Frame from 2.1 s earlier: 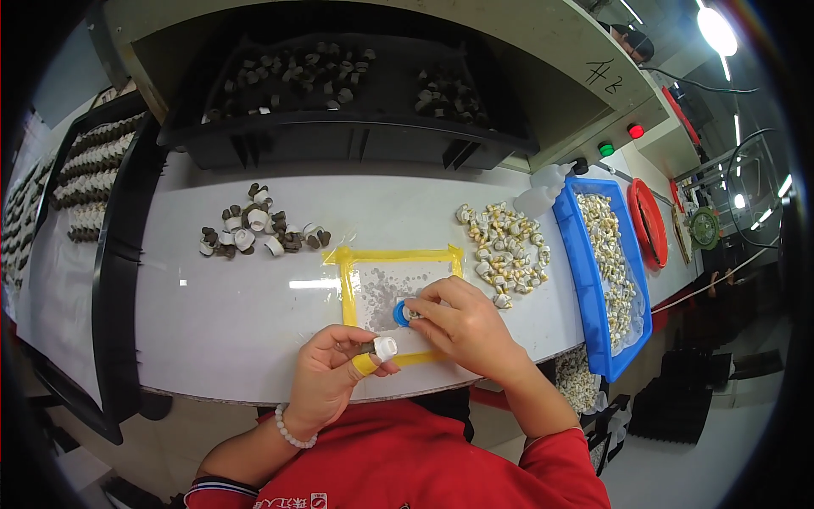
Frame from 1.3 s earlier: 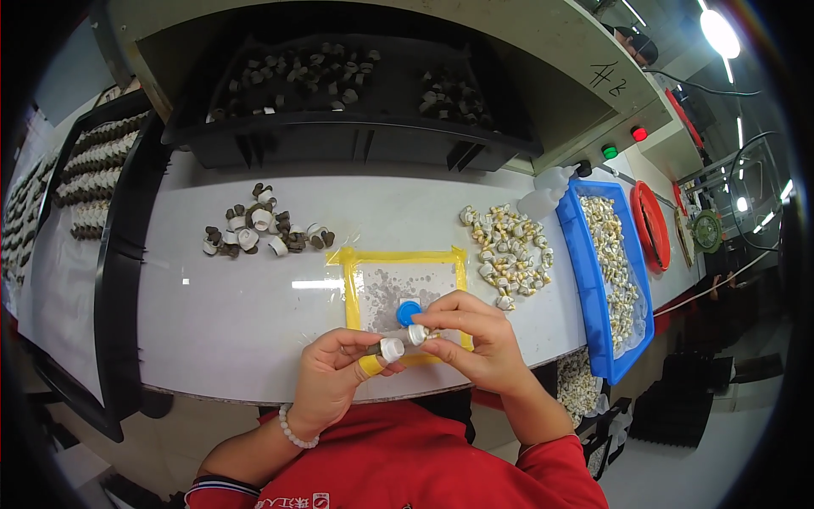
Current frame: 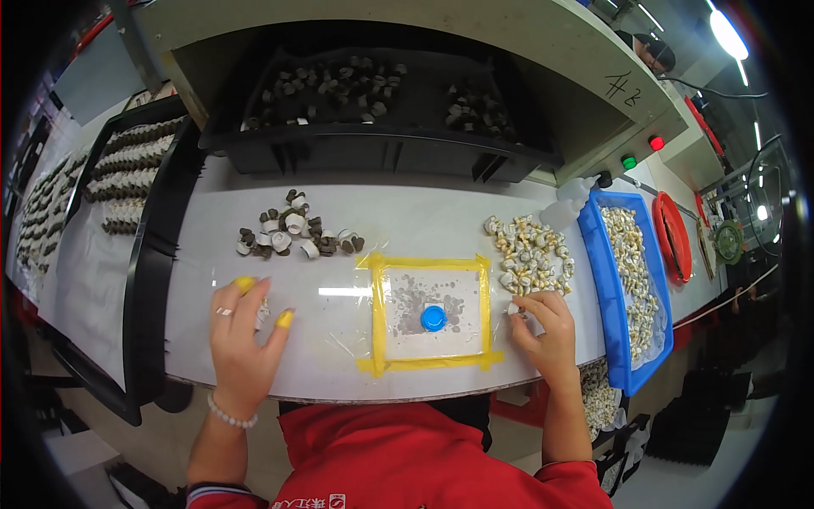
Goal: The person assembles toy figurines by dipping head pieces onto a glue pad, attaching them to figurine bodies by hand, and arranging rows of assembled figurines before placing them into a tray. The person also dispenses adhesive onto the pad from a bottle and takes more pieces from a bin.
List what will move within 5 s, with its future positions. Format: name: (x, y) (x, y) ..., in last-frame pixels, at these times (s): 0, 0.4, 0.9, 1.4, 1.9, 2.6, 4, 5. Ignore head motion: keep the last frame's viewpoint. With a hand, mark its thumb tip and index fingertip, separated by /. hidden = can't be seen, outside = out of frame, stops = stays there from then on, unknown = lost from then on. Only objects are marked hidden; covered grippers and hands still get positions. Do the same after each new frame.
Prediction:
brown and white figurine body: (350, 242) (350, 242) (350, 242) (350, 242) (350, 242) (379, 303) (397, 374) hidden
white and gold figurine head: (515, 309) (457, 320) (434, 318) (440, 316) (441, 316) (440, 315) (415, 370) (271, 317)
brown and white figurine body: hidden hidden (321, 278) (333, 289) (326, 282) (326, 270) stops
brown and white figurine body: hidden hidden hidden hidden (311, 290) (309, 271) stops
left hand: (271, 312)/(259, 285) (303, 275)/(311, 255) (305, 319)/(331, 281) (305, 303)/(326, 279) (319, 312)/(310, 281) (364, 308)/(377, 283) (380, 381)/(386, 362) (283, 329)/(274, 296)
right hand: (518, 319)/(519, 302) (462, 328)/(457, 310) (445, 325)/(435, 310) (451, 324)/(444, 308) (449, 325)/(444, 309) (451, 323)/(443, 307) (454, 363)/(448, 344) (493, 325)/(491, 310)

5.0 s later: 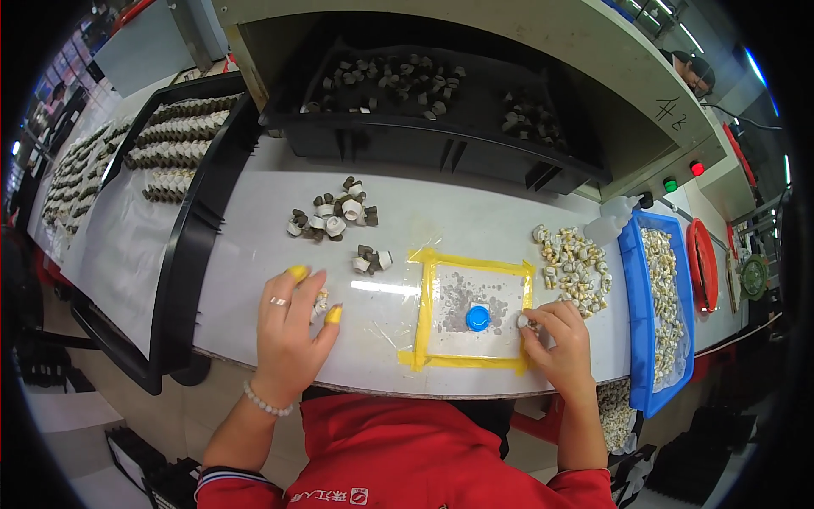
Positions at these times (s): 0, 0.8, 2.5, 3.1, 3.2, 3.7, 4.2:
brown and white figurine body: (380, 261) (366, 265) (370, 287) (431, 337) (434, 347) (445, 367) (446, 369)
white and gold figurine head: (525, 322) (478, 316) (484, 315) (484, 320) (482, 327) (465, 361) (461, 364)
left hand: (327, 314)/(325, 279) (360, 306)/(364, 280) (392, 298)/(376, 286) (423, 352)/(438, 348) (426, 364)/(443, 353) (441, 379)/(454, 364) (439, 382)/(450, 369)
right hand: (530, 331)/(531, 316) (489, 328)/(481, 312) (491, 327)/(486, 309) (489, 331)/(485, 310) (485, 340)/(479, 316) (473, 370)/(462, 349) (471, 372)/(459, 352)

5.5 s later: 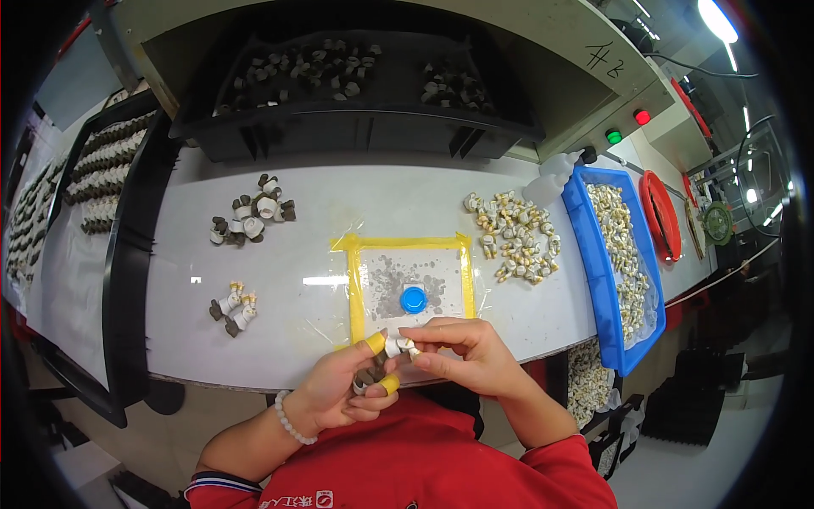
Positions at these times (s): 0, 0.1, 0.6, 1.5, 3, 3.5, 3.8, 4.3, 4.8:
brown and white figurine body: (389, 347) (398, 355) (388, 370) (249, 333) stops
white and gold figurine head: (407, 346) (412, 351) (405, 368) (260, 315) stops
brown and white figurine body: (364, 382) (373, 390) (345, 384) (290, 368) (369, 339) (387, 345) (388, 343) (387, 353) (302, 363)
white and gold figurine head: hidden hidden hidden (477, 281) (421, 298) (422, 310) (412, 337) (402, 350) (316, 357)
left hand: (376, 334)/(389, 370) (387, 347)/(396, 374) (389, 381)/(388, 374) (279, 347)/(298, 341) (365, 353)/(372, 323) (377, 360)/(380, 331) (377, 359)/(380, 331) (382, 363)/(386, 343) (231, 337)/(217, 303)
right hand: (417, 363)/(402, 335) (419, 366)/(406, 340) (419, 369)/(406, 347) (485, 292)/(483, 274) (431, 308)/(421, 291) (429, 322)/(422, 299) (420, 353)/(408, 328) (410, 364)/(399, 343) (331, 362)/(316, 351)

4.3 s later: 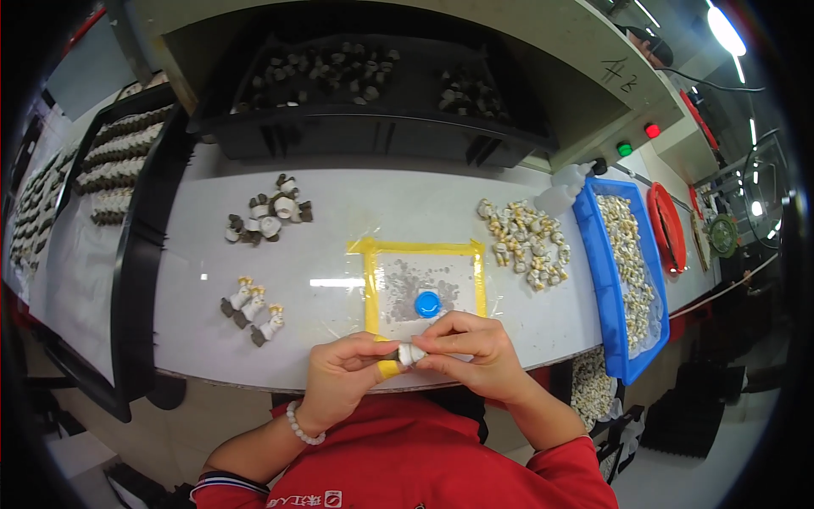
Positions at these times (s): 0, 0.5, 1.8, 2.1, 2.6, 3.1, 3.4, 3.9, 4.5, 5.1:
brown and white figurine body: (234, 303) (234, 303) (256, 296) (258, 297) (260, 296) hidden hidden hidden hidden hidden
white and gold figurine head: (244, 286) (244, 286) (262, 282) (265, 284) (270, 283) (272, 285) hidden hidden hidden hidden
brown and white figurine body: (246, 314) (246, 314) (267, 309) (269, 310) hidden hidden hidden hidden hidden hidden
white and gold figurine head: (257, 296) (257, 296) (274, 296) (275, 297) (278, 295) (279, 299) hidden hidden hidden hidden
brown and white figurine body: (263, 332) (263, 332) (272, 321) (271, 324) (276, 322) (274, 327) hidden hidden hidden hidden
brown and white figurine body: (402, 355) (318, 362) (283, 338) (283, 337) (288, 335) (288, 337) hidden hidden hidden hidden
white and gold figurine head: (417, 352) (331, 356) (296, 330) (296, 331) (303, 326) (303, 326) hidden hidden hidden hidden
left hand: (397, 366)/(402, 345) (245, 333)/(233, 299) (268, 329)/(262, 304) (283, 352)/(269, 314) (292, 345)/(281, 308) (292, 347)/(277, 308) (120, 274)/(92, 251) (102, 207)/(88, 205) (113, 215)/(106, 196) (247, 264)/(248, 243)
right hand: (424, 367)/(415, 345) (346, 362)/(332, 350) (306, 344)/(301, 335) (304, 342)/(301, 332) (411, 336)/(406, 328) (526, 315)/(525, 308) (528, 316)/(526, 311) (526, 316)/(524, 310) (523, 317)/(523, 311) (534, 285)/(538, 275)

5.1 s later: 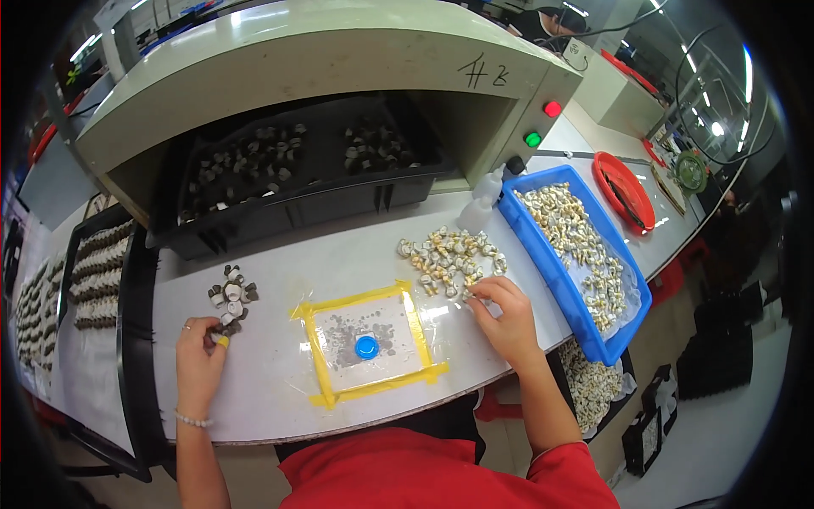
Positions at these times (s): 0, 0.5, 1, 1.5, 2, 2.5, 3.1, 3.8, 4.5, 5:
brown and white figurine body: (218, 333) (289, 379) (342, 386) (349, 387) (347, 386) (352, 385) (354, 387) (234, 379) (232, 375) (230, 372)
white and gold figurine head: (467, 295) (438, 291) (416, 344) (416, 350) (376, 345) (377, 344) (371, 381) (240, 367) (239, 361) (238, 357)
brown and white figurine body: hidden (241, 327) (241, 327) (241, 327) (241, 327) (241, 327) (241, 327) (241, 327) (288, 358) (328, 380)
white and gold figurine head: hidden hidden (470, 308) (470, 308) (470, 308) (470, 308) (470, 308) (472, 307) (404, 342) (377, 343)
left hand: (220, 346)/(216, 329) (292, 388)/(280, 359) (338, 397)/(334, 371) (346, 398)/(346, 376) (347, 396)/(346, 375) (349, 397)/(350, 377) (351, 397)/(354, 379) (240, 396)/(231, 380) (266, 350)/(258, 333) (331, 395)/(333, 368)
right hand: (474, 302)/(474, 291) (448, 310)/(444, 296) (428, 351)/(418, 337) (422, 357)/(413, 343) (388, 355)/(375, 342) (387, 354)/(376, 340) (380, 393)/(363, 372) (483, 315)/(479, 300) (422, 350)/(411, 337) (394, 350)/(382, 338)

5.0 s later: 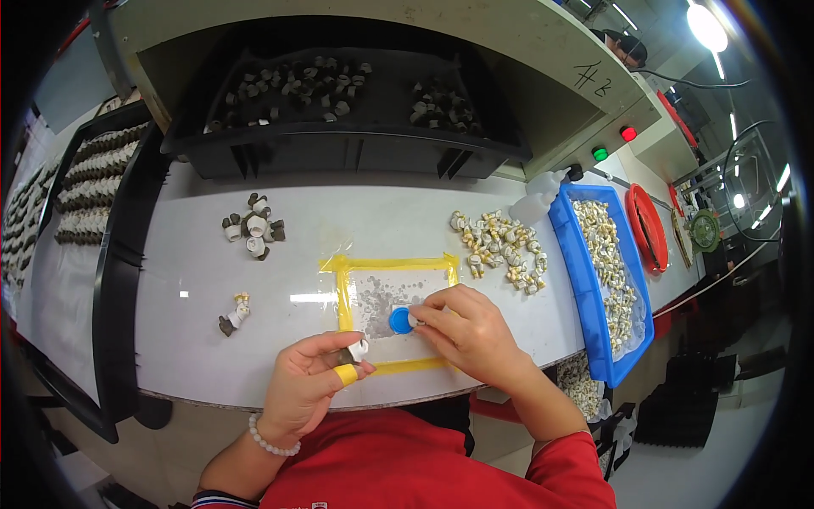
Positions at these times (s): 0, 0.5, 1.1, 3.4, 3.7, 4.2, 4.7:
brown and white figurine body: (354, 351) (371, 354) (380, 355) hidden (241, 337) stops
white and gold figurine head: (416, 318) (409, 319) (402, 347) (251, 318) stops
brown and white figurine body: (257, 247) (257, 247) (257, 247) (257, 247) (254, 241) (281, 282) (371, 358)
white and gold figurine head: hidden hidden hidden (466, 300) (432, 313) (407, 318) (418, 325)
left hand: (349, 367)/(357, 336) (365, 364)/(369, 340) (370, 366)/(373, 344) (251, 320)/(225, 292) (262, 253)/(250, 236) (281, 305)/(284, 277) (364, 363)/(372, 344)
right hand: (425, 329)/(418, 313) (420, 329)/(413, 312) (413, 360)/(405, 336) (470, 310)/(470, 292) (444, 317)/(441, 301) (422, 327)/(409, 314) (428, 336)/(415, 314)

